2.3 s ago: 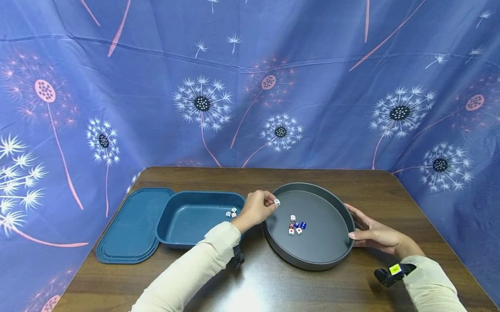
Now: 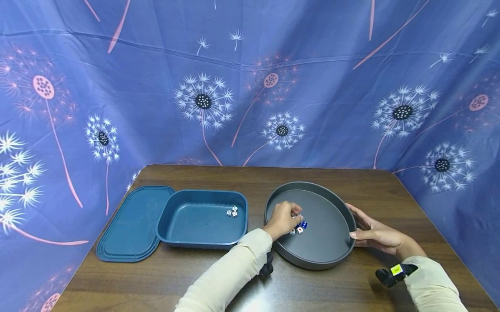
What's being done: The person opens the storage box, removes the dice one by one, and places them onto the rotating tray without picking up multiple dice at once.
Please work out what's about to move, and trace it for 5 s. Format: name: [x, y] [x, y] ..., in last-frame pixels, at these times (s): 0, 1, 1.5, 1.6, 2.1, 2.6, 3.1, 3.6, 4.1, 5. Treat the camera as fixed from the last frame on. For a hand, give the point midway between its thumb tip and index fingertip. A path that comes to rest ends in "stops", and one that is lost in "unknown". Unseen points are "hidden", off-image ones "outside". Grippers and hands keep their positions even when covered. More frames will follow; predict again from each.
small white die: [229, 212] [229, 212] [229, 212] [229, 212] [229, 212] [229, 213] [229, 213] [227, 210] [248, 200] [308, 215]
left hand: [308, 216] [277, 202] [250, 203] [245, 204] [235, 212] [234, 215] [234, 216] [232, 213] [253, 203] [316, 217]

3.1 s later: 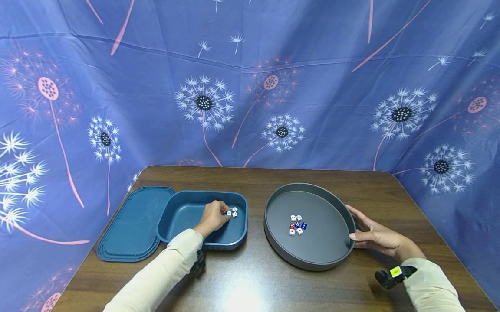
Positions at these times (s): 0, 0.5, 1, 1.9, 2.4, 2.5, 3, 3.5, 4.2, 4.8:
small white die: [229, 213] [227, 210] [247, 201] [308, 215] [316, 221] stops
left hand: [234, 217] [232, 213] [253, 204] [315, 218] [323, 223] [323, 224] [322, 225] [317, 217] [288, 205] [247, 202]

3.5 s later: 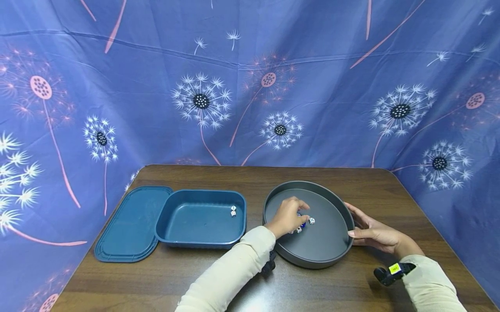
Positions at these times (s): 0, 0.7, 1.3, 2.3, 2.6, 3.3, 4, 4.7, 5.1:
small white die: [233, 213] [233, 213] [233, 213] [233, 213] [233, 213] [234, 212] [232, 211] [230, 207] [248, 201]
left hand: [315, 215] [286, 203] [245, 201] [236, 216] [236, 217] [237, 216] [236, 217] [234, 212] [252, 204]

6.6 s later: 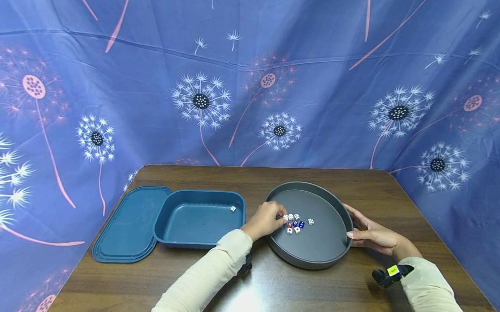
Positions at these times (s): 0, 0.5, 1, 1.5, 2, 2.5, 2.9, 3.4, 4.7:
small white die: [233, 208] [233, 208] [233, 208] [233, 208] [233, 208] [233, 208] [233, 208] [232, 208] [259, 199]
left hand: [291, 220] [286, 211] [261, 198] [238, 203] [236, 213] [237, 213] [236, 213] [236, 213] [263, 204]

